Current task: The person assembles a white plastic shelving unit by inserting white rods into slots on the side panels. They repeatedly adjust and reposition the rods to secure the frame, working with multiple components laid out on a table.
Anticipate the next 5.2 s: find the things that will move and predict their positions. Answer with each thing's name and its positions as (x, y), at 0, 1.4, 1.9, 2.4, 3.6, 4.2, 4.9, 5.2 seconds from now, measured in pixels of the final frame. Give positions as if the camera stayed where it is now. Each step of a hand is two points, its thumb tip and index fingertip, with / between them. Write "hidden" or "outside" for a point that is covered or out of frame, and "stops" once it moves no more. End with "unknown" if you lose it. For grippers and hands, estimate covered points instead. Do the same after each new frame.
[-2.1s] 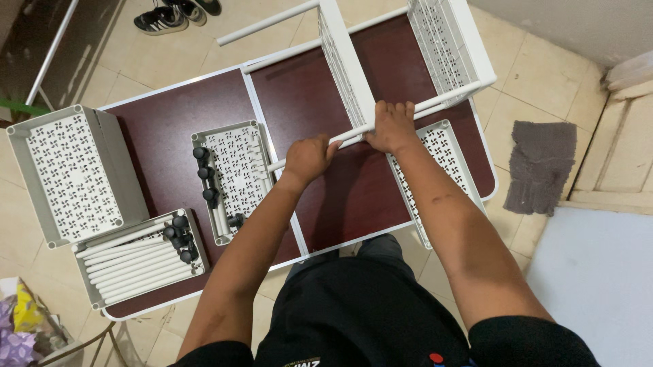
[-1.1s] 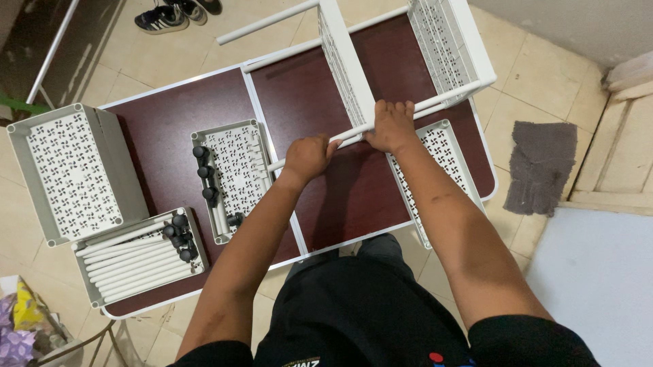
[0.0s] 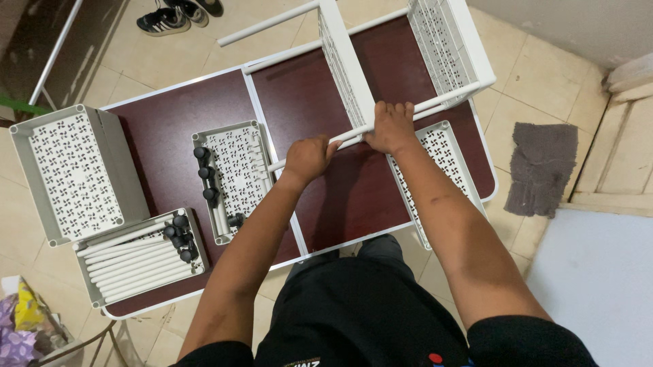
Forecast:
white plastic shelving frame: (364, 64) (364, 81) (360, 83) (362, 84) (376, 98) (374, 104) (372, 90) (372, 90)
shallow white perforated tray: (437, 171) (437, 171) (441, 180) (447, 182) (394, 214) (338, 228) (306, 203) (296, 189)
left hand: (339, 142)/(324, 150) (280, 174)/(276, 161) (273, 181)/(265, 164) (272, 180)/(270, 169) (306, 187)/(303, 182) (315, 196)/(315, 188) (305, 223)/(286, 206) (323, 229)/(285, 203)
right hand: (366, 138)/(381, 112) (398, 173)/(400, 152) (411, 207)/(421, 194) (418, 209)/(425, 204) (409, 250)/(416, 238) (368, 250)/(367, 233) (315, 219)/(321, 212) (307, 199)/(307, 198)

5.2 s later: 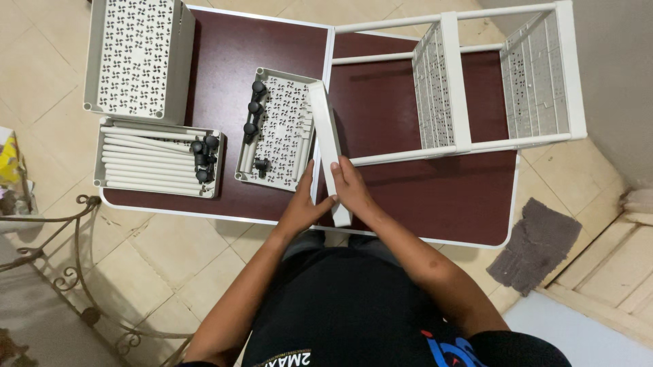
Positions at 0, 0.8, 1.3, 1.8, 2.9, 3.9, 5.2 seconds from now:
white plastic shelving frame: (451, 87) (451, 87) (459, 96) (462, 103) (467, 113) (475, 116) (475, 117)
shallow white perforated tray: (329, 151) (329, 118) (330, 106) (337, 105) (342, 107) (348, 109) (350, 109)
left hand: (337, 198)/(311, 160) (338, 176)/(316, 143) (345, 155)/(320, 124) (351, 158)/(327, 128) (351, 156)/(328, 129) (356, 156)/(338, 128) (359, 159)/(338, 129)
right hand: (334, 165)/(331, 166) (355, 159)/(351, 140) (379, 176)/(385, 167) (375, 183)/(384, 176) (367, 188)/(377, 182) (361, 188)/(366, 181) (360, 190)/(373, 186)

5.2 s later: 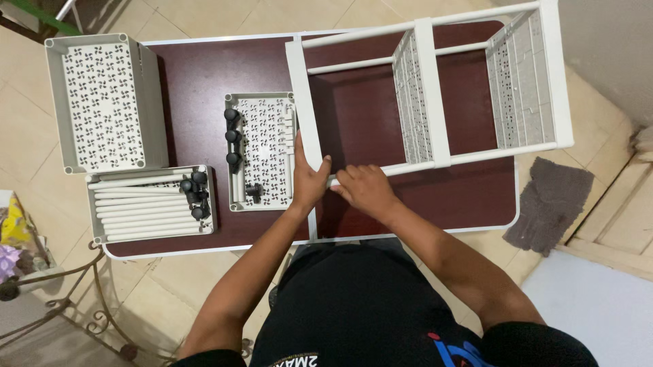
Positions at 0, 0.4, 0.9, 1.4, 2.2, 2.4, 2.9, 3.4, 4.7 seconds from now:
right hand: (333, 189)/(345, 183) (332, 189)/(347, 183) (333, 190)/(341, 183) (332, 188)/(346, 186) (337, 186)/(355, 181) (339, 187)/(360, 186) (336, 186)/(344, 179) (335, 183)/(348, 181) (339, 181)/(355, 183)

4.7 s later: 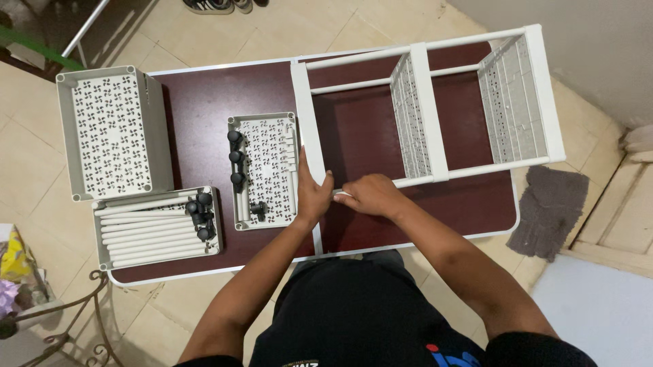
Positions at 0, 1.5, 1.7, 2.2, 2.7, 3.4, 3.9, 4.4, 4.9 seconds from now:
right hand: (336, 197)/(353, 198) (349, 196)/(357, 188) (346, 198)/(359, 191) (343, 197)/(363, 193) (361, 195)/(379, 188) (363, 195)/(387, 190) (379, 194)/(383, 184) (375, 191)/(392, 187) (379, 189)/(381, 180)

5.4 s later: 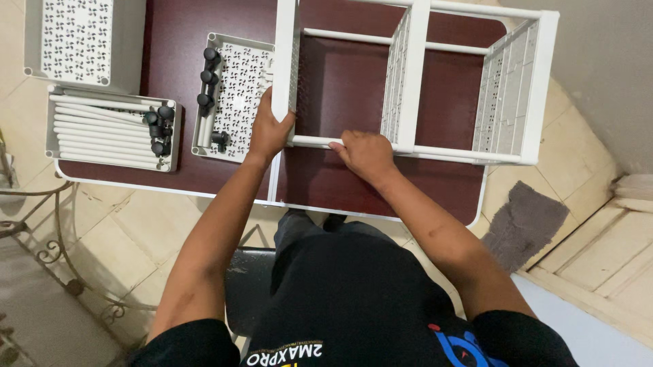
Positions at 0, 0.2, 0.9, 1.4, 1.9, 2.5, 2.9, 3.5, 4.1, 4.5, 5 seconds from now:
right hand: (331, 145)/(350, 147) (330, 147)/(348, 150) (330, 147)/(332, 140) (322, 135)/(339, 146) (328, 133)/(337, 142) (323, 143)/(334, 140) (321, 142)/(339, 147) (323, 146)/(335, 144) (320, 141)/(333, 144) (322, 145)/(336, 142) (320, 141)/(340, 147)

